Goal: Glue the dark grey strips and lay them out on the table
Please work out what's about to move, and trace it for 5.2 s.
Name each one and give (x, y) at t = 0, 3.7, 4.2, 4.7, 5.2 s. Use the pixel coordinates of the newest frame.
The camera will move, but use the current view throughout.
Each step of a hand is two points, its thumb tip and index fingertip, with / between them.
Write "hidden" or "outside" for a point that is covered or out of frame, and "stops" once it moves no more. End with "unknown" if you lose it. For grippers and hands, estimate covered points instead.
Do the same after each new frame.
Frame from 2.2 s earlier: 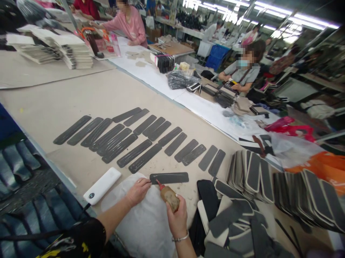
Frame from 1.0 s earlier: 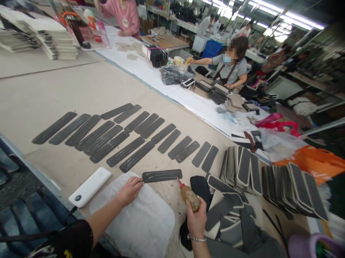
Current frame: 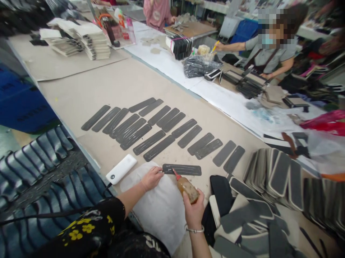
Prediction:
glue squeeze bottle with red nozzle: (187, 188) hidden hidden (225, 244) (190, 186)
dark grey strip: hidden (239, 214) (227, 211) (183, 166) (184, 166)
left hand: (160, 175)/(164, 175) (228, 232)/(223, 216) (213, 205)/(212, 204) (171, 162)/(171, 162) (165, 171)/(169, 169)

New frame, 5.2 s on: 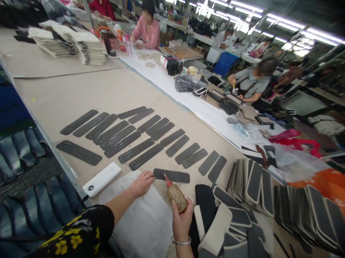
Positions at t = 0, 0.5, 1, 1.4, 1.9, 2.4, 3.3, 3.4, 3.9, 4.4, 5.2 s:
glue squeeze bottle with red nozzle: (176, 196) (170, 188) (193, 194) (174, 193) (185, 197) (186, 195) (186, 200) (193, 200) (199, 196) (193, 202) (168, 192)
dark grey strip: (171, 176) (171, 176) (171, 176) (163, 175) (172, 175) stops
right hand: (175, 203)/(185, 198) (170, 193)/(177, 189) (191, 198)/(200, 197) (174, 199)/(183, 195) (184, 203)/(193, 200) (185, 200)/(194, 198) (184, 203)/(192, 200) (192, 204)/(201, 203) (197, 198)/(206, 200) (190, 206)/(203, 207) (167, 196)/(176, 193)

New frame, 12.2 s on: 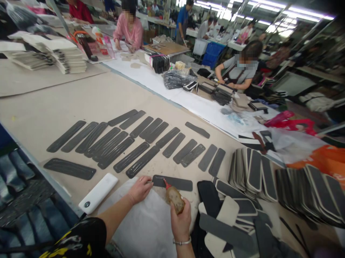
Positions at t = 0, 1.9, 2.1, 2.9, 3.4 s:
glue squeeze bottle with red nozzle: (174, 198) (174, 206) (195, 213) (200, 216) (169, 196)
right hand: (174, 203)/(181, 198) (174, 213)/(182, 206) (193, 218)/(202, 215) (198, 219)/(209, 220) (168, 201)/(177, 195)

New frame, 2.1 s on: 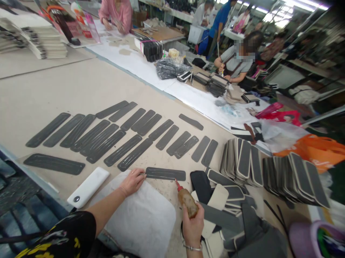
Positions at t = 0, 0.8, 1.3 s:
glue squeeze bottle with red nozzle: (187, 201) (191, 204) (162, 187)
right hand: (185, 206)/(194, 202) (190, 207)/(200, 207) (161, 192)/(170, 186)

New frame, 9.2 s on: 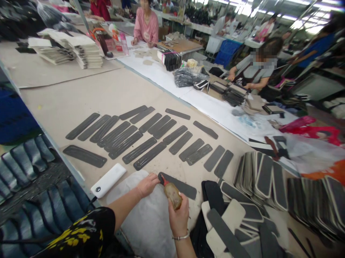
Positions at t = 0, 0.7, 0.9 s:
glue squeeze bottle with red nozzle: (172, 194) (203, 216) hidden
right hand: (172, 200)/(179, 195) (201, 222)/(211, 220) unknown

